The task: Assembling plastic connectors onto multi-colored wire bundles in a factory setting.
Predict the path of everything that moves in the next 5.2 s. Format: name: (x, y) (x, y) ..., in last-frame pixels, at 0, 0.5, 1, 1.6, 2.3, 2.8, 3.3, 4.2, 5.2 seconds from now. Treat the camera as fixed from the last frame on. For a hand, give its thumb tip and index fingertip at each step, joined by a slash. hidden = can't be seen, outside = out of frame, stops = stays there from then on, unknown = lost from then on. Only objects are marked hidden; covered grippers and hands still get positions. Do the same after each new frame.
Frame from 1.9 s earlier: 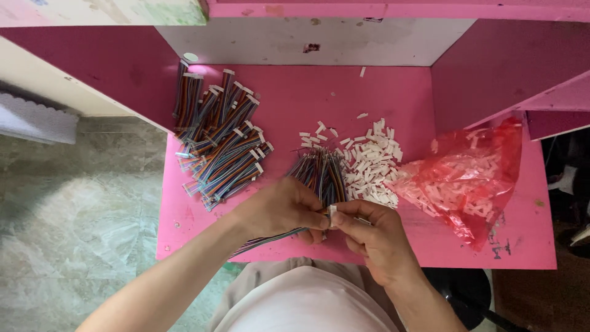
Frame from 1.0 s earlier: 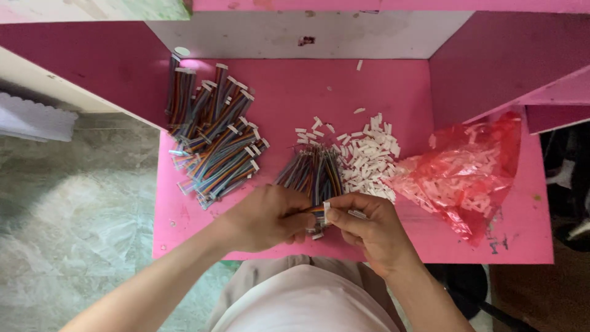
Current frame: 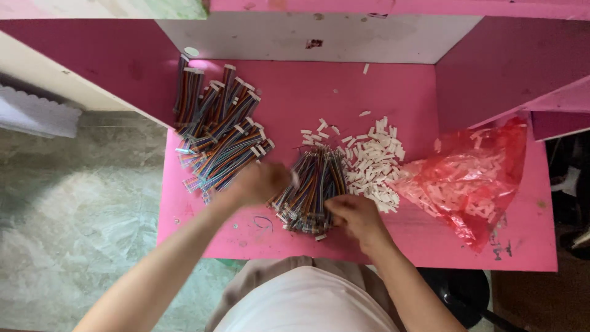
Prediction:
multicolored ribbon wire bundle: (258, 188) (230, 149) stops
white plastic connector: (294, 177) (260, 130) stops
multicolored ribbon wire bundle: hidden hidden (335, 163) (310, 187) (316, 227) (319, 235) (317, 236) (316, 235) (298, 223)
left hand: (281, 180)/(280, 183) (305, 206)/(300, 205) (331, 206)/(333, 203) (300, 156)/(314, 154) (340, 196)/(348, 196) (344, 212)/(349, 214) (345, 210)/(344, 217) (343, 204)/(350, 213) (323, 195)/(332, 194)
right hand: (329, 204)/(331, 206) (317, 208)/(322, 207) (325, 212)/(332, 232) (320, 237)/(328, 256) (372, 193)/(356, 207) (356, 195)/(347, 192) (358, 194)/(345, 195) (356, 191)/(349, 195) (377, 193)/(354, 173)

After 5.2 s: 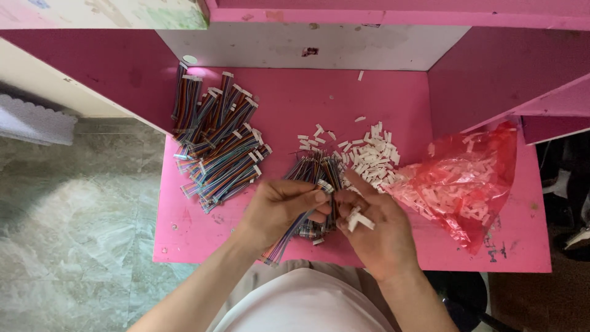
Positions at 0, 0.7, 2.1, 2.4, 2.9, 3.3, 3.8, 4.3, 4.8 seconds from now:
multicolored ribbon wire bundle: (294, 226) (288, 249) (280, 240) (280, 237) (279, 237) (275, 237) (283, 236) (290, 228) (288, 223)
white plastic connector: (365, 221) (331, 224) (336, 231) (336, 229) (335, 230) (332, 227) (334, 227) (333, 221) (329, 212)
left hand: (319, 197)/(327, 197) (322, 235)/(328, 239) (321, 241)/(323, 245) (322, 237)/(325, 242) (323, 239)/(324, 244) (320, 236)/(323, 241) (316, 237)/(315, 250) (321, 228)/(311, 241) (306, 220)/(302, 231)
right hand: (372, 195)/(349, 176) (342, 217)/(330, 211) (349, 233)/(337, 225) (349, 232)/(339, 221) (348, 234)/(340, 225) (342, 232)/(337, 223) (337, 237)/(334, 226) (339, 227)/(335, 215) (332, 213)/(331, 210)

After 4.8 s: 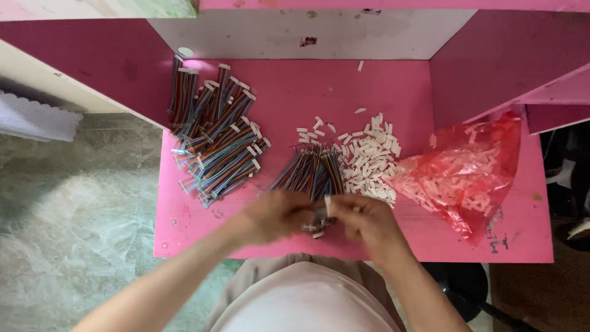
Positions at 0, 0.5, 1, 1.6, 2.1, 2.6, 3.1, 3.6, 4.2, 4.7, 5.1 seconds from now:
multicolored ribbon wire bundle: (286, 218) (227, 152) stops
white plastic connector: (328, 207) (258, 127) stops
multicolored ribbon wire bundle: hidden hidden (348, 176) (320, 180) (323, 224) (318, 235) (319, 236) (320, 235) (306, 216) (297, 242) (298, 238)
white plastic connector: hidden hidden hidden hidden hidden hidden hidden hidden (361, 209) (343, 218) (345, 221)
left hand: (305, 215)/(301, 225) (287, 167)/(285, 160) (338, 215)/(337, 222) (315, 168)/(330, 164) (342, 199)/(339, 207) (344, 207)/(336, 220) (345, 209)/(333, 223) (349, 210)/(339, 224) (331, 188)/(343, 189) (334, 226)/(341, 230) (333, 227)/(340, 231)
right hand: (332, 208)/(331, 205) (343, 220)/(350, 217) (351, 216)/(342, 216) (334, 232)/(333, 233) (367, 177)/(362, 216) (352, 183)/(340, 192) (356, 195)/(337, 185) (348, 192)/(337, 179) (371, 188)/(348, 166) (349, 216)/(336, 200) (351, 230)/(336, 206)

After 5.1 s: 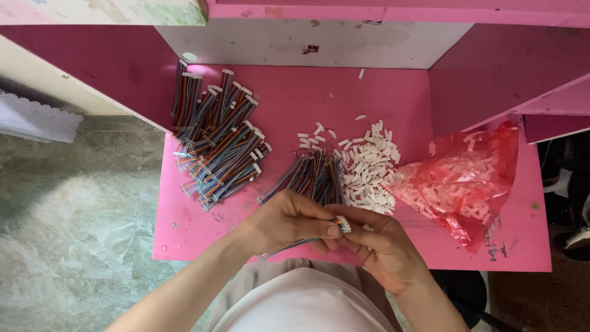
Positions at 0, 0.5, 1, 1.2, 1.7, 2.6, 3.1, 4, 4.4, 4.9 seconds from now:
multicolored ribbon wire bundle: (298, 242) (286, 240) (282, 236) (282, 237) (280, 234) (283, 232) (291, 223) (287, 221) (289, 212) (288, 215)
white plastic connector: (344, 225) (339, 232) (339, 230) (339, 229) (336, 224) (330, 226) (336, 216) (330, 216) (339, 209) (333, 207)
left hand: (333, 231)/(339, 235) (323, 242)/(329, 243) (324, 237)/(327, 243) (323, 240)/(328, 243) (323, 235)/(321, 240) (315, 234)/(314, 247) (320, 223)/(315, 229) (316, 219)/(315, 227) (321, 214)/(321, 212) (324, 220)/(319, 220)
right hand: (350, 234)/(335, 210) (356, 233)/(341, 223) (356, 232)/(339, 219) (356, 231)/(339, 220) (345, 228)/(338, 221) (333, 235)/(329, 229) (342, 221)/(338, 211) (334, 221)/(330, 211) (342, 210)/(338, 203) (335, 209)/(332, 202)

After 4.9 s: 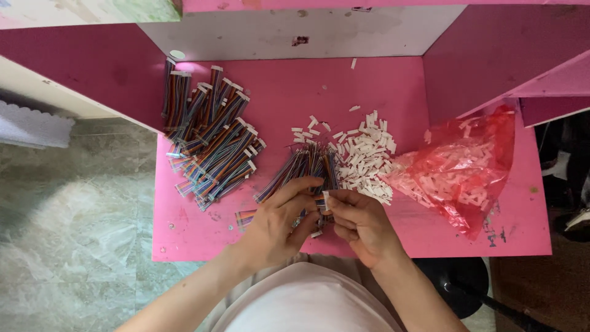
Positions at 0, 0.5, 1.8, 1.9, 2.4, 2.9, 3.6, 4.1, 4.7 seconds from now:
multicolored ribbon wire bundle: (281, 211) (208, 160) stops
white plastic connector: (326, 201) hidden (240, 149) stops
multicolored ribbon wire bundle: hidden hidden (322, 172) (319, 170) (315, 198) (322, 228) (313, 233) (291, 223) (293, 240)
left hand: (318, 214)/(312, 215) (261, 156)/(261, 138) (333, 207)/(340, 202) (328, 206)/(339, 199) (303, 150)/(314, 153) (343, 206)/(349, 206) (337, 202)/(345, 206) (323, 205)/(333, 207) (328, 235)/(334, 238)
right hand: (330, 203)/(327, 196) (338, 216)/(347, 210) (338, 224)/(335, 224) (336, 221)/(337, 227) (330, 245)/(329, 252) (361, 189)/(350, 183) (346, 192)/(340, 186) (351, 212)/(343, 190) (347, 227)/(332, 216)

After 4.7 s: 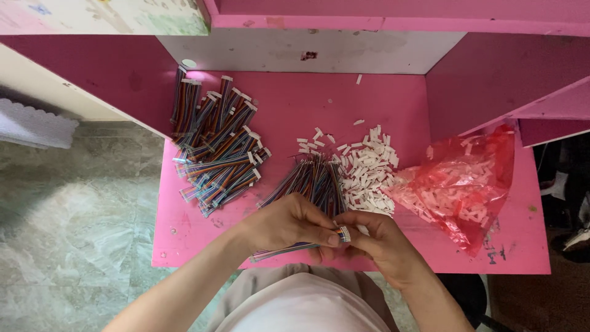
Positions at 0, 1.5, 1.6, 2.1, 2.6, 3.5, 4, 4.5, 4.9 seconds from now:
multicolored ribbon wire bundle: (297, 246) (284, 236) (283, 236) (286, 238) (298, 232) (298, 227) (291, 228) (289, 225) (287, 221)
white plastic connector: (345, 233) (339, 227) (337, 226) (338, 223) (347, 221) (346, 220) (338, 225) (338, 219) (334, 219)
left hand: (333, 243)/(339, 246) (325, 238)/(326, 243) (323, 239)/(318, 246) (333, 233)/(324, 242) (324, 213)/(320, 230) (327, 221)/(320, 228) (324, 226)/(317, 238) (318, 224)/(310, 239) (321, 223)/(316, 235)
right hand: (349, 235)/(334, 224) (346, 232)/(341, 223) (346, 231)/(342, 223) (342, 230)/(339, 224) (355, 222)/(348, 214) (351, 223)/(346, 215) (340, 234)/(336, 222) (341, 225)/(340, 220) (336, 224)/(334, 219)

